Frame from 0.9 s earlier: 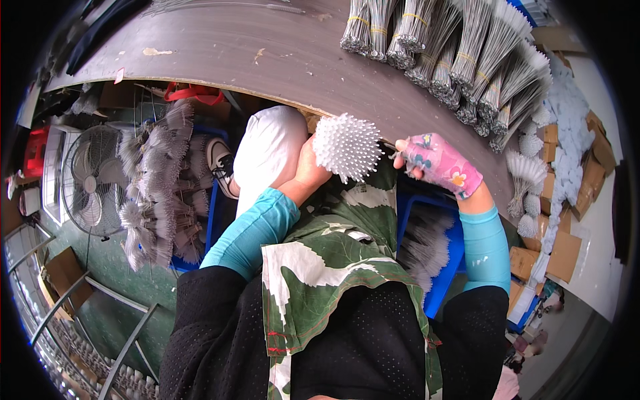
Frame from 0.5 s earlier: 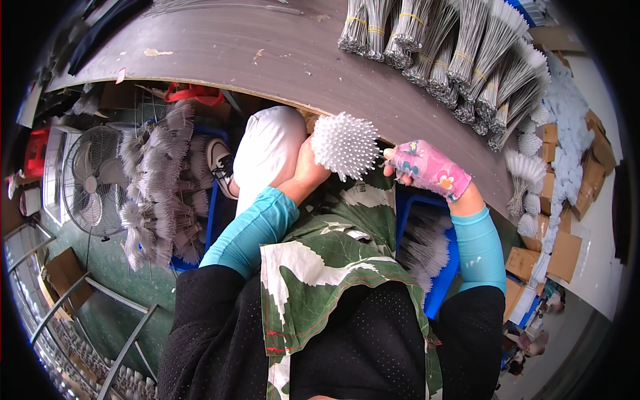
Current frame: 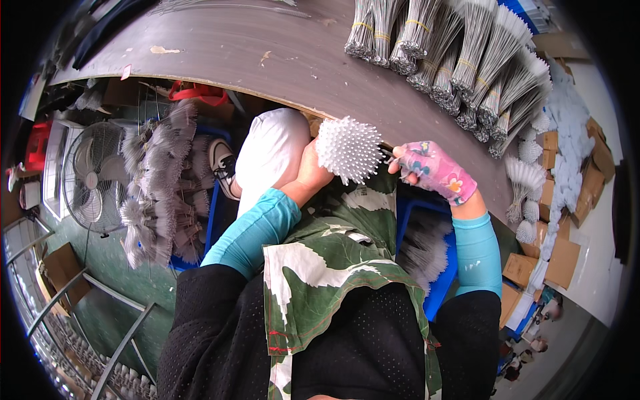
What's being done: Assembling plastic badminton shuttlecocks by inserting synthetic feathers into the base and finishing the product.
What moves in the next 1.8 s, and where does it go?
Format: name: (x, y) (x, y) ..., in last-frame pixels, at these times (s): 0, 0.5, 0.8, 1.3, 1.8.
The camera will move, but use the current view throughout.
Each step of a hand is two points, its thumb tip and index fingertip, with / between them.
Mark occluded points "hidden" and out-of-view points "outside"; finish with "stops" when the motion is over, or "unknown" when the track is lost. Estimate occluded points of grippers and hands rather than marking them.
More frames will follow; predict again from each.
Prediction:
bundle of white-tipped wire brushes: (349, 149) (349, 145) (347, 142) (344, 138) (346, 133)
small metal snips: (394, 155) (408, 148) (417, 136) (400, 141) (401, 145)
left hand: (343, 150)/(343, 135) (344, 151)/(346, 141) (345, 160)/(350, 146) (356, 173)/(355, 139) (357, 171)/(351, 142)
right hand: (396, 153)/(394, 172) (410, 136)/(398, 156) (405, 136)/(397, 139) (385, 146)/(380, 135) (382, 149)/(384, 141)

